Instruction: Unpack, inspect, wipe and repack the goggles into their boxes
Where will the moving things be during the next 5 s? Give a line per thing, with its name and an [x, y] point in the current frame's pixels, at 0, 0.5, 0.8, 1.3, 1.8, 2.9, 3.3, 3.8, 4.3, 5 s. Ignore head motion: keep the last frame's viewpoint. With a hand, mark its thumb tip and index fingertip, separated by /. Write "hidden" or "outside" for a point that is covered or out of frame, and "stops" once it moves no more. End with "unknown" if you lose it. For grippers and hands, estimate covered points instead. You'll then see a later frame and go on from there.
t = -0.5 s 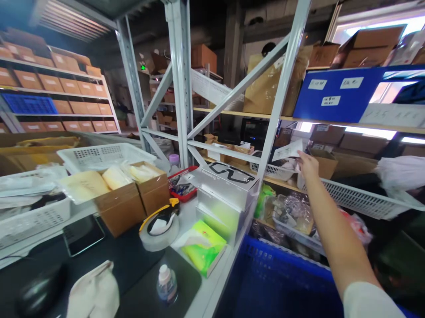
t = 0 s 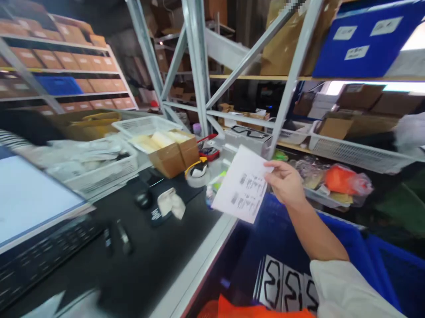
white label backing sheet: [242, 184] outside hidden hidden hidden hidden hidden hidden hidden hidden
right hand: [262, 176]/[261, 166] outside unknown

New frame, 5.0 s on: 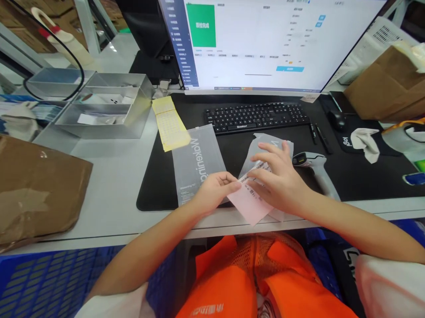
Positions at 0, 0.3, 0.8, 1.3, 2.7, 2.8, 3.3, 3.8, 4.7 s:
white label backing sheet: [252, 200] [245, 183] [245, 180] [241, 185] [240, 192] [240, 196] [241, 198] [117, 247] [196, 250]
small barcode sticker: hidden hidden hidden hidden hidden hidden [245, 184] [312, 177] [263, 196]
left hand: [244, 184]/[238, 187] [242, 183]/[241, 186] [240, 191]/[249, 191] [240, 187]/[245, 189] [236, 177]/[233, 179] [238, 179]/[235, 180] [237, 178]/[233, 181] [107, 203]/[104, 218] [218, 212]/[215, 205]
right hand: [253, 180]/[250, 180] [248, 183]/[252, 189] [245, 190]/[252, 196] [254, 186]/[245, 186] [253, 183]/[246, 185] [252, 181]/[244, 181] [257, 192]/[255, 197] [328, 174]/[333, 176] [275, 186]/[275, 187]

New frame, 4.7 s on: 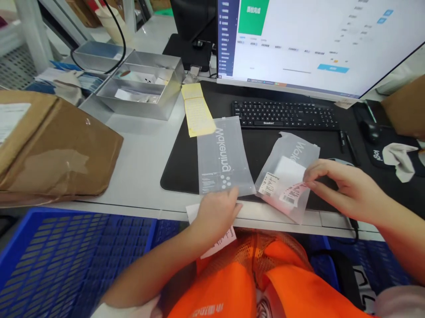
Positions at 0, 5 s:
small barcode sticker: [292, 193] [351, 265]
right hand: [308, 185]/[309, 186] [374, 252]/[369, 262]

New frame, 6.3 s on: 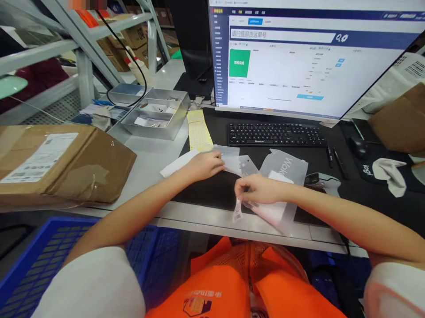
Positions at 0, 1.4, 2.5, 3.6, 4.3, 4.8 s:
empty frosted Wakening zip bag: [232, 163] [204, 190] [199, 193] [214, 171] stops
white label backing sheet: [178, 164] [165, 209] [152, 311] [186, 170] [148, 205] [156, 213]
small barcode sticker: [238, 210] [219, 214] [202, 159] [219, 138] [210, 167] [201, 188]
left hand: [224, 168]/[223, 168] [189, 182]/[179, 186] [169, 226]/[172, 247] [203, 140]/[199, 143] [182, 223]/[183, 225] [191, 212]/[194, 203]
right hand: [243, 198]/[241, 200] [220, 202]/[225, 197] [196, 147]/[197, 146] [216, 132]/[213, 128] [207, 160]/[206, 157] [200, 181]/[197, 177]

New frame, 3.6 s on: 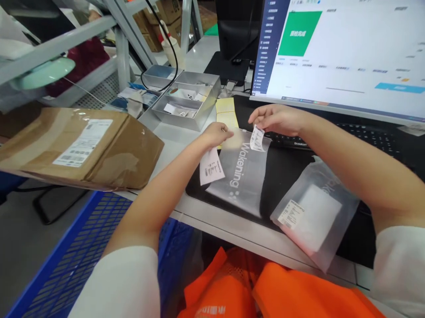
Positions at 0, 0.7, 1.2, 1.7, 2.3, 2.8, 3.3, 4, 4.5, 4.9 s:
white label backing sheet: [211, 166] [172, 202] [179, 208] [185, 204] stops
small barcode sticker: [257, 139] [238, 169] [226, 192] [223, 193] [223, 194] [224, 194] [224, 194] [225, 195] [222, 196] [222, 196]
left hand: [232, 136]/[227, 138] [204, 226]/[204, 229] [213, 215]/[215, 203] [213, 201]/[216, 207] stops
right hand: [254, 131]/[250, 124] [236, 160]/[234, 156] [226, 184]/[223, 179] [223, 184]/[223, 181] [223, 184]/[222, 179] [225, 182]/[222, 178] [225, 182]/[222, 178] [225, 182]/[223, 179] [229, 206]/[218, 182] [228, 219]/[217, 187]

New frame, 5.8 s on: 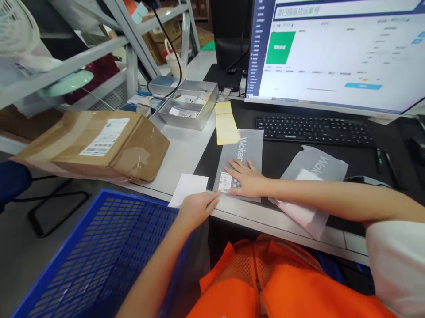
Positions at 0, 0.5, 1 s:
right hand: [226, 194]/[224, 168] [222, 190]/[219, 173] [219, 206]/[220, 181]

